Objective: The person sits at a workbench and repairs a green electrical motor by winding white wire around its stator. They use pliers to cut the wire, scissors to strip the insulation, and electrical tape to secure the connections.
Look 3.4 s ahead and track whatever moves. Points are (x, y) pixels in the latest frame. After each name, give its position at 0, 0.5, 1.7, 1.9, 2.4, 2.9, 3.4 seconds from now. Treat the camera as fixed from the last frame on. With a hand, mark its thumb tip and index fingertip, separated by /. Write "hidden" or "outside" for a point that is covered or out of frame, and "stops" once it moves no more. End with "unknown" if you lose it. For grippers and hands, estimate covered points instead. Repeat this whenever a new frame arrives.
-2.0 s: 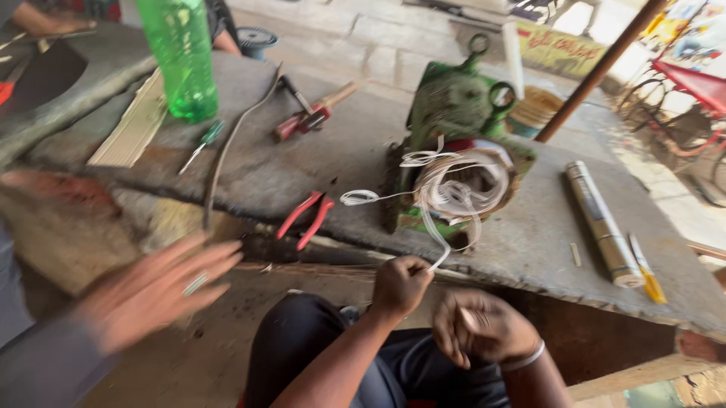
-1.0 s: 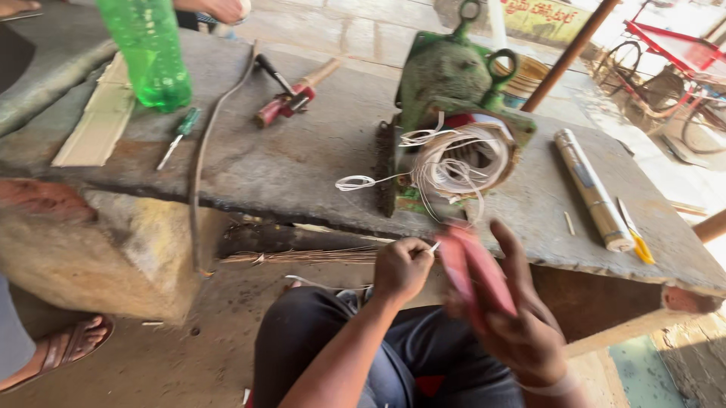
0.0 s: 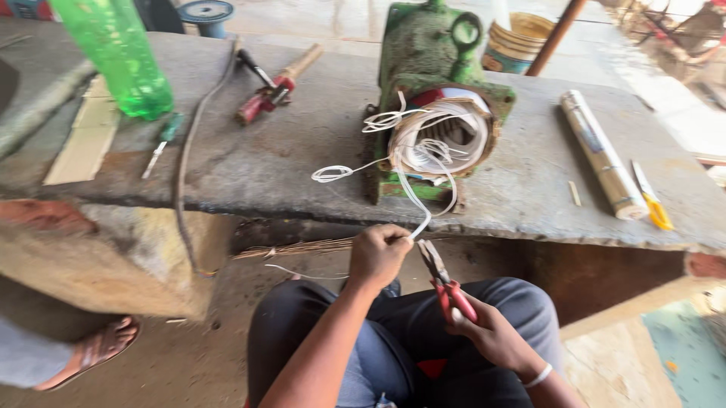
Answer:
red-handled pliers: (445, 287) (443, 276) (444, 264) (451, 265) (436, 259) (476, 305) (557, 181)
short twisted white wire piece: (312, 277) (310, 278) (370, 304) (375, 302) (340, 278) (297, 249) (407, 308)
single white motor lead wire: (451, 198) (450, 196) (435, 197) (430, 194) (405, 196) (464, 224) (464, 224)
pair of white motor lead wires: (417, 204) (416, 202) (406, 197) (402, 196) (396, 197) (429, 200) (429, 200)
left hand: (410, 239)/(411, 236) (407, 236)/(405, 237) (399, 245)/(393, 243) (397, 248)/(391, 246) (389, 238)/(382, 237) (390, 234)/(386, 231) (413, 251)/(411, 249)
right hand: (452, 317)/(441, 296) (446, 299)/(440, 287) (437, 292)/(446, 282) (439, 294)/(452, 289) (428, 284)/(441, 281) (470, 322)/(465, 300) (528, 201)/(549, 180)

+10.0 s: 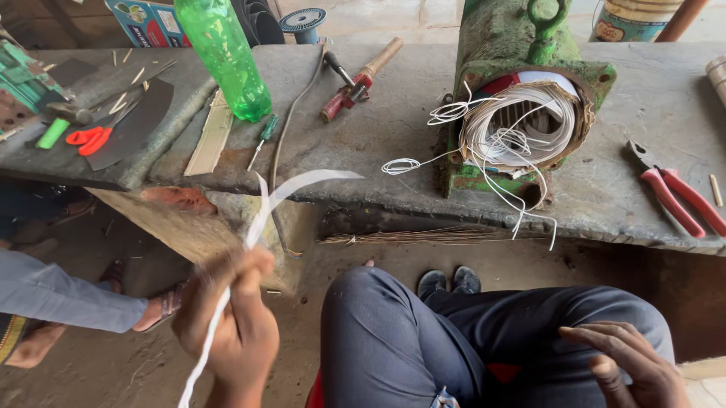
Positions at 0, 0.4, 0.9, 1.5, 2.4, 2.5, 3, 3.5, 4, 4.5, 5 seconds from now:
yellow-handled scissors: outside outside outside outside (568, 327) (534, 328) (511, 337) (537, 346) (567, 197) (590, 202) (640, 91)
short twisted white wire piece: (247, 249) (310, 138) stops
single white motor lead wire: (547, 219) (547, 219) (547, 219) (547, 219) (547, 219) (547, 219) (547, 219) (547, 219) (547, 219) (561, 153) (585, 84)
pair of white motor lead wires: (508, 201) (508, 201) (508, 201) (508, 201) (508, 201) (508, 201) (508, 201) (508, 201) (511, 196) (511, 195) (491, 200)
left hand: (257, 264)/(260, 255) (269, 160)/(258, 121) (322, 179)/(322, 169) (381, 211)/(382, 200) (524, 341)/(521, 302) (516, 336)/(521, 336) (508, 345)/(501, 346) (486, 218)/(447, 197) (506, 178)/(500, 185) (500, 170)/(507, 175) (482, 171)/(487, 167)
right hand: (591, 361)/(572, 329) (522, 359)/(513, 338) (712, 291)/(707, 280) outside (679, 357)/(622, 350) (611, 350)/(588, 339) (520, 349)/(521, 318) (529, 327)/(521, 326) (550, 190)/(554, 181) (571, 174)/(564, 177) (604, 104)/(623, 111)

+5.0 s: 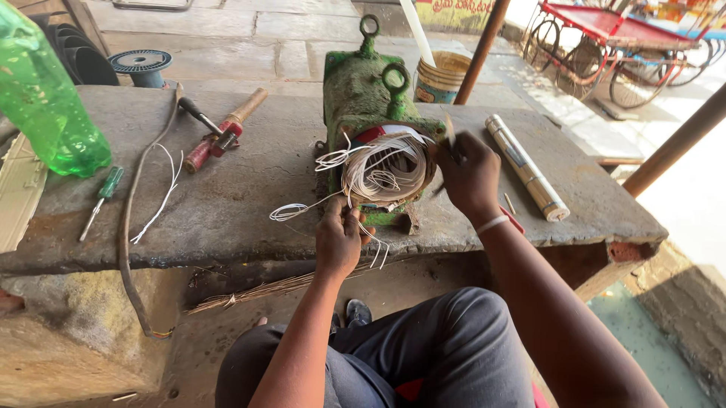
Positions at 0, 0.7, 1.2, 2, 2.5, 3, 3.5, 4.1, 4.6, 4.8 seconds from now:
yellow-handled scissors: (451, 142) (441, 288) (417, 271) (401, 284) (458, 336) (528, 333) (487, 287) (447, 315) (447, 283) (448, 281)
single white motor lead wire: (422, 138) (432, 217) (432, 217) (432, 217) (432, 217) (406, 220) (380, 224) (350, 235) stops
pair of white motor lead wires: (370, 235) (384, 237) (380, 239) (369, 247) (391, 235) stops
left hand: (356, 210)/(359, 206) (373, 220)/(364, 204) (368, 222)/(365, 205) (358, 232)/(359, 230) (360, 232)/(359, 223) (423, 238)/(419, 222) (433, 251)/(430, 242) (398, 306)/(402, 302) (391, 328)/(394, 324) (382, 332)/(391, 332)
right hand: (433, 151)/(446, 156) (394, 284)/(424, 254) (393, 266)/(410, 246) (383, 273)/(380, 269) (439, 302)/(414, 295) (522, 313)/(500, 292) (462, 285)/(468, 259) (426, 310)/(421, 292) (404, 341)/(409, 313) (400, 342)/(405, 317)

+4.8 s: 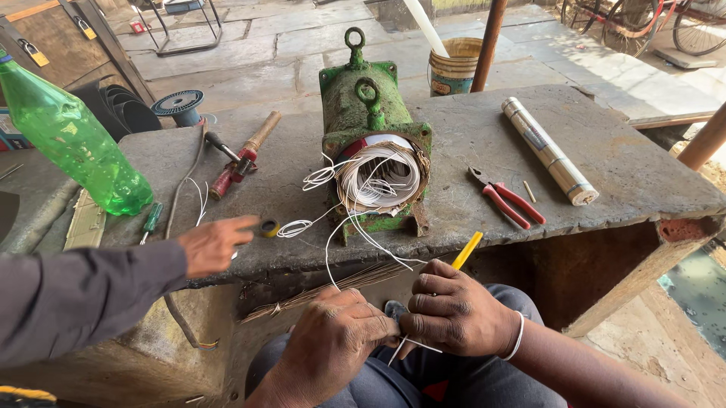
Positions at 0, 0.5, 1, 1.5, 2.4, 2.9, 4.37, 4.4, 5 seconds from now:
yellow-handled scissors: (445, 283) (497, 296) (437, 359) (429, 365) (513, 312) (490, 247) (445, 362) (445, 361) (459, 390)
single white motor lead wire: (328, 255) (333, 255) (340, 264) (341, 269) (334, 263) (343, 235) (348, 257) stops
left hand: (385, 337)/(393, 337) (370, 334)/(366, 337) (396, 343)/(400, 328) (399, 349)/(405, 334) (392, 341)/(399, 325) (400, 317)/(422, 314) (411, 336)/(421, 317) (412, 336)/(420, 317) (401, 333)/(410, 320)
right hand: (401, 347)/(402, 322) (440, 376)/(447, 352) (422, 350)/(434, 352) (415, 362)/(417, 356) (511, 299)/(504, 289) (429, 316)/(427, 291) (431, 334)/(436, 325) (431, 334)/(436, 326) (463, 324)/(463, 322)

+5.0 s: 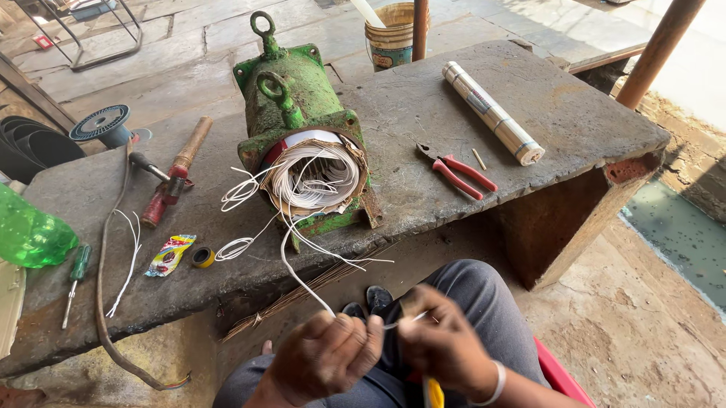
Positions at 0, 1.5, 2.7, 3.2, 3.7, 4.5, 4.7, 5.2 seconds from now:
yellow-handled scissors: (429, 380) (481, 331) hidden hidden (435, 318) (394, 249) (395, 244) (390, 240)
single white motor lead wire: (293, 270) (396, 217) stops
pair of white motor lead wires: (323, 249) (323, 249) hidden hidden hidden (322, 238) (312, 240) (308, 238)
left hand: (362, 335)/(369, 320) (362, 294)/(360, 287) unknown
right hand: (424, 311)/(425, 309) (466, 332)/(463, 304) unknown

